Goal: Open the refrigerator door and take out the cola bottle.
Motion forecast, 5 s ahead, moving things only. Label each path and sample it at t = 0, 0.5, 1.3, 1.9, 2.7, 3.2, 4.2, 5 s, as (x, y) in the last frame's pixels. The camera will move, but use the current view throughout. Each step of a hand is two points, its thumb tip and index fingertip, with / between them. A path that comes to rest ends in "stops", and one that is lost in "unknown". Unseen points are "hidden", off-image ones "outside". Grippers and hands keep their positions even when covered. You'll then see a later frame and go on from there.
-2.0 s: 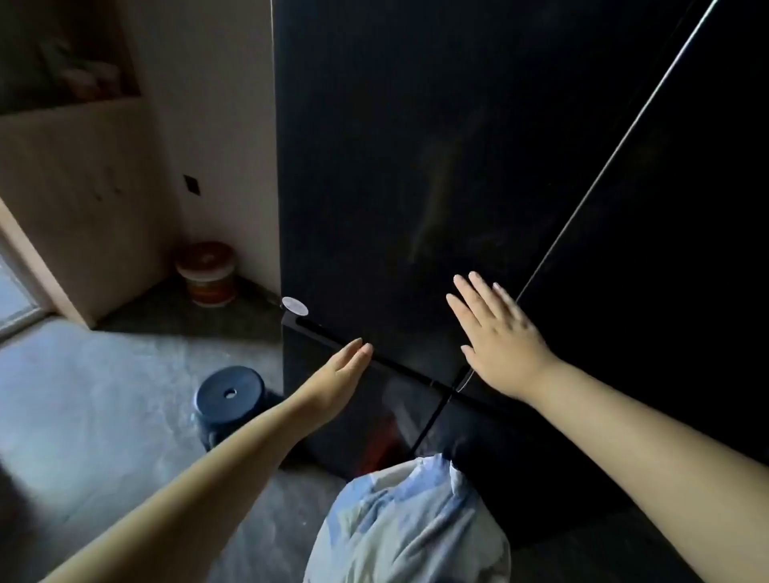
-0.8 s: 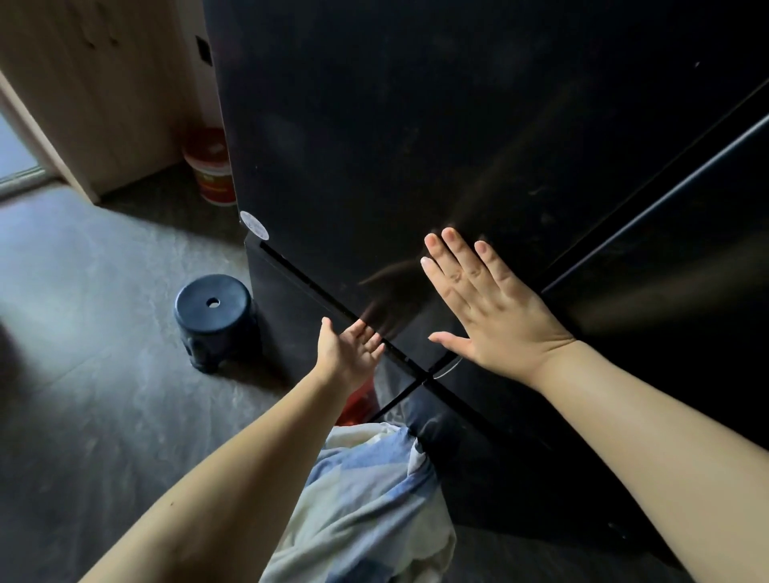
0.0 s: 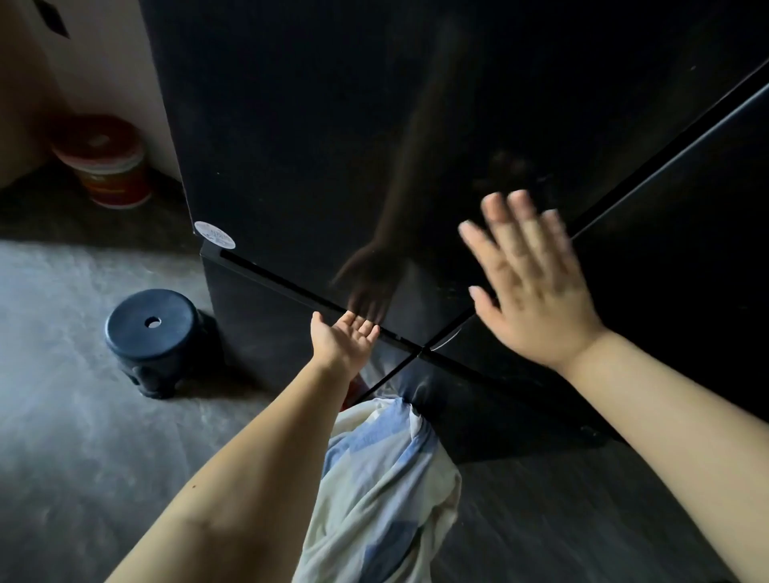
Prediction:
black refrigerator door: (390, 132) (395, 130) (403, 89) outside outside hidden hidden outside
left hand: (324, 311)/(358, 317) (325, 315)/(355, 317) (318, 311)/(357, 322) (359, 298)/(356, 323) (767, 146)/outside unknown
right hand: (474, 271)/(476, 210) (523, 261)/(548, 189) (553, 228)/(695, 181) (552, 209)/(665, 177) (631, 298)/(706, 231) (392, 581)/(492, 358) (48, 471)/(36, 382) (30, 350)/outside

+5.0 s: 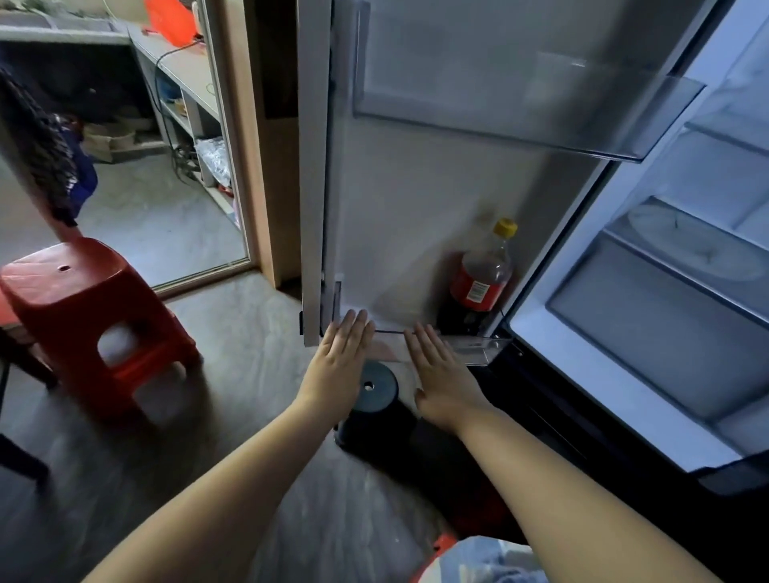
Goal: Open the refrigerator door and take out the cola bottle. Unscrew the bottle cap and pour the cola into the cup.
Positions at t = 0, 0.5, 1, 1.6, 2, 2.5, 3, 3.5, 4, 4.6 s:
black refrigerator door: (469, 162) (461, 164) (463, 159) (454, 152) (476, 154) (476, 154) (476, 154) (476, 154) hidden hidden
cola bottle with red label: (477, 286) (477, 286) (477, 294) (512, 282) (547, 348) (513, 482) (197, 577) outside outside outside
yellow bottle cap: (506, 228) (506, 228) (529, 227) (565, 226) (594, 250) (535, 369) (202, 389) outside outside hidden
left hand: (350, 375)/(363, 319) (367, 371)/(362, 316) (365, 370)/(363, 317) (362, 404)/(361, 324) (556, 440)/(492, 305) outside/(524, 492) outside unknown
right hand: (419, 378)/(410, 324) (470, 284)/(478, 242) (505, 248)/(501, 227) (560, 237)/(569, 209) (637, 289)/(640, 249) outside/(663, 501) unknown

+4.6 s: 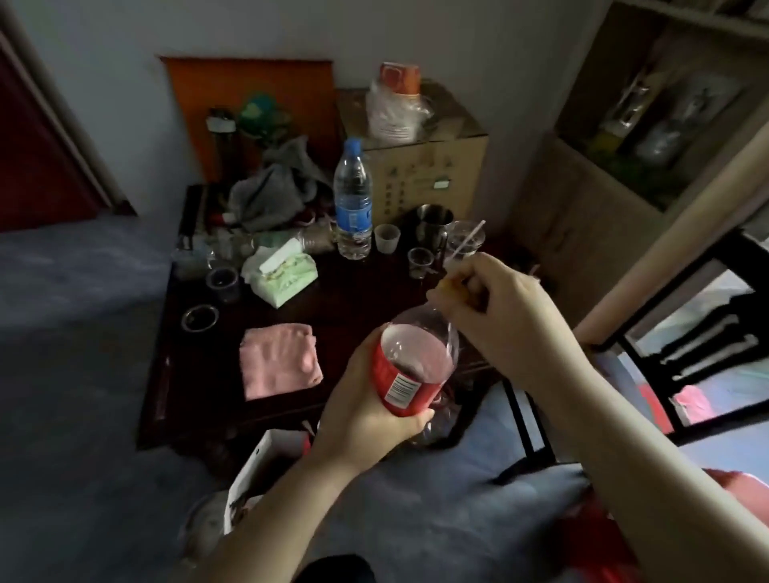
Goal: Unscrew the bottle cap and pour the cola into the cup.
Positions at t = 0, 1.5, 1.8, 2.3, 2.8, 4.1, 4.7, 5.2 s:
cola bottle with red label: (411, 364) (408, 218) (410, 219) (409, 218) (406, 214) (405, 217) (408, 220) (416, 239)
yellow bottle cap: (452, 290) hidden hidden hidden hidden (432, 164) (437, 170) (463, 168)
left hand: (434, 414)/(402, 329) (420, 260)/(391, 208) (422, 255)/(389, 204) (415, 258)/(385, 203) (417, 258)/(385, 201) (415, 262)/(383, 207) (417, 264)/(387, 208) (427, 272)/(401, 214)
right hand: (429, 294)/(444, 286) (419, 155)/(426, 162) (412, 152)/(436, 171) (416, 154)/(444, 167) (416, 150)/(438, 162) (431, 163)/(424, 165) (438, 175)/(426, 166) (463, 180)/(453, 160)

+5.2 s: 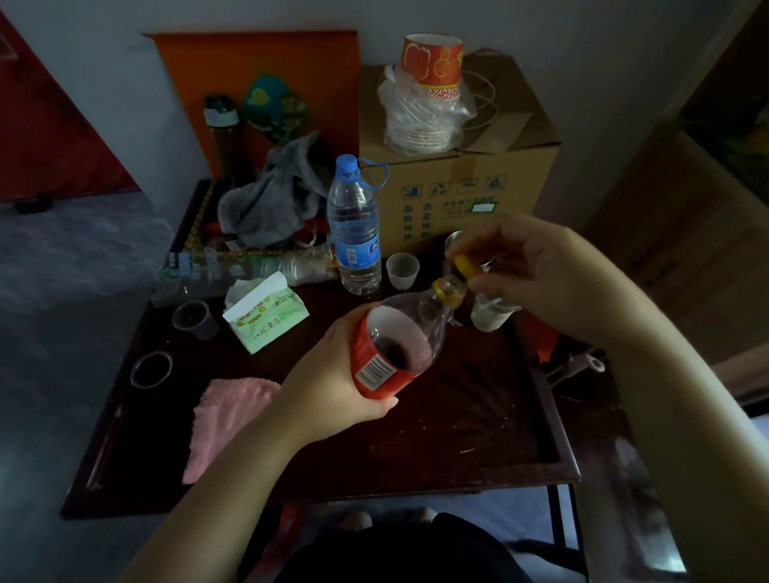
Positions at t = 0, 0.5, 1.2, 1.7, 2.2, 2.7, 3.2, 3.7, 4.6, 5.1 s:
cola bottle with red label: (392, 346) (389, 335) (385, 329) (384, 330) (382, 329) (380, 328) (379, 326) (377, 326) (393, 330) (418, 355)
yellow bottle cap: (466, 266) (533, 309) (539, 351) (535, 359) (535, 366) (536, 366) (536, 369) (534, 370) (522, 358) (478, 293)
left hand: (399, 403)/(376, 302) (395, 376)/(383, 301) (390, 363)/(384, 300) (386, 365)/(381, 300) (383, 366)/(378, 303) (382, 363)/(377, 301) (380, 362)/(375, 300) (379, 361)/(375, 297) (399, 370)/(383, 298) (429, 402)/(404, 315)
right hand: (466, 285)/(449, 252) (527, 320)/(519, 295) (532, 360)/(528, 339) (527, 366)/(523, 345) (526, 373)/(522, 352) (529, 373)/(524, 351) (529, 376)/(525, 354) (526, 377)/(522, 355) (514, 366)/(508, 345) (476, 304)/(468, 278)

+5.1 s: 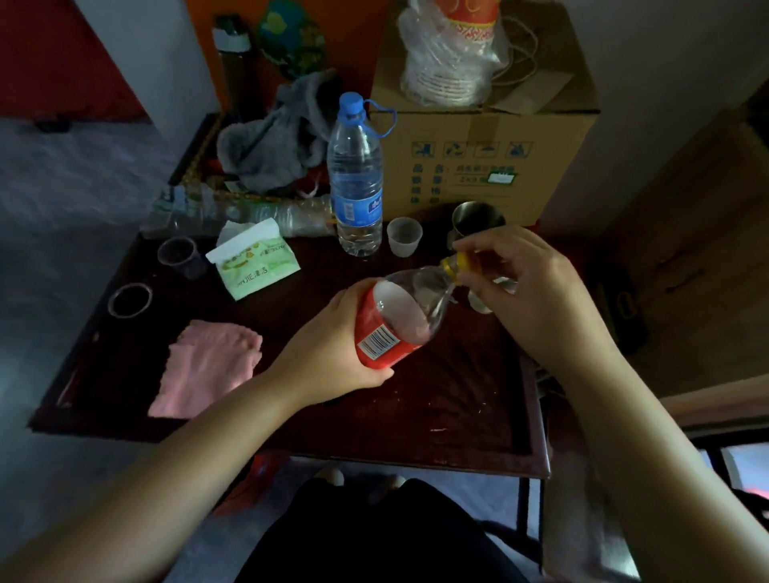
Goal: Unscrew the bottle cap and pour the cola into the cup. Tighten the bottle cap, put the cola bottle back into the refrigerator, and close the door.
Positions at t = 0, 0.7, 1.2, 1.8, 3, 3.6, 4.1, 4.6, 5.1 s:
cola bottle with red label: (392, 322) (354, 337) (277, 316) (216, 336) (221, 350) (256, 432) (214, 552) outside outside
yellow bottle cap: (464, 262) (410, 288) (278, 265) (162, 318) (180, 350) hidden hidden hidden hidden
left hand: (396, 374)/(383, 278) (353, 397)/(348, 287) (249, 388)/(262, 264) (169, 412)/(192, 278) (167, 419)/(193, 285) (178, 515)/(229, 373) outside/(163, 514) outside outside
right hand: (459, 274)/(455, 243) (420, 301)/(398, 271) (285, 287)/(284, 238) (191, 333)/(185, 282) (183, 292)/(248, 356) (222, 487)/(276, 519) outside unknown

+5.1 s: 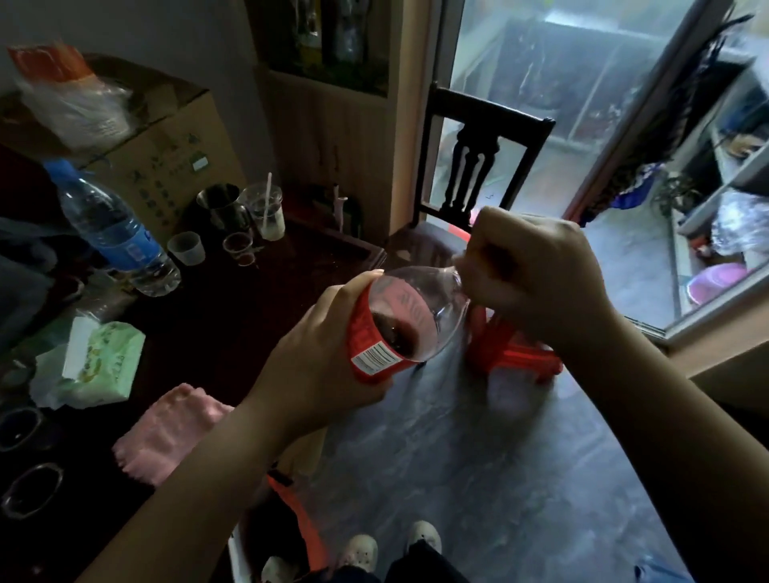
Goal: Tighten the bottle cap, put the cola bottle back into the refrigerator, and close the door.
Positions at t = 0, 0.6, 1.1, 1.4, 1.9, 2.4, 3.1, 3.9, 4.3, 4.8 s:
cola bottle with red label: (394, 325) (458, 365) outside outside hidden hidden outside outside stops
yellow bottle cap: hidden (577, 354) outside hidden hidden hidden hidden hidden hidden hidden
left hand: (402, 384)/(383, 268) (431, 482)/(444, 346) outside unknown
right hand: (454, 245)/(486, 260) (527, 393)/(575, 388) unknown

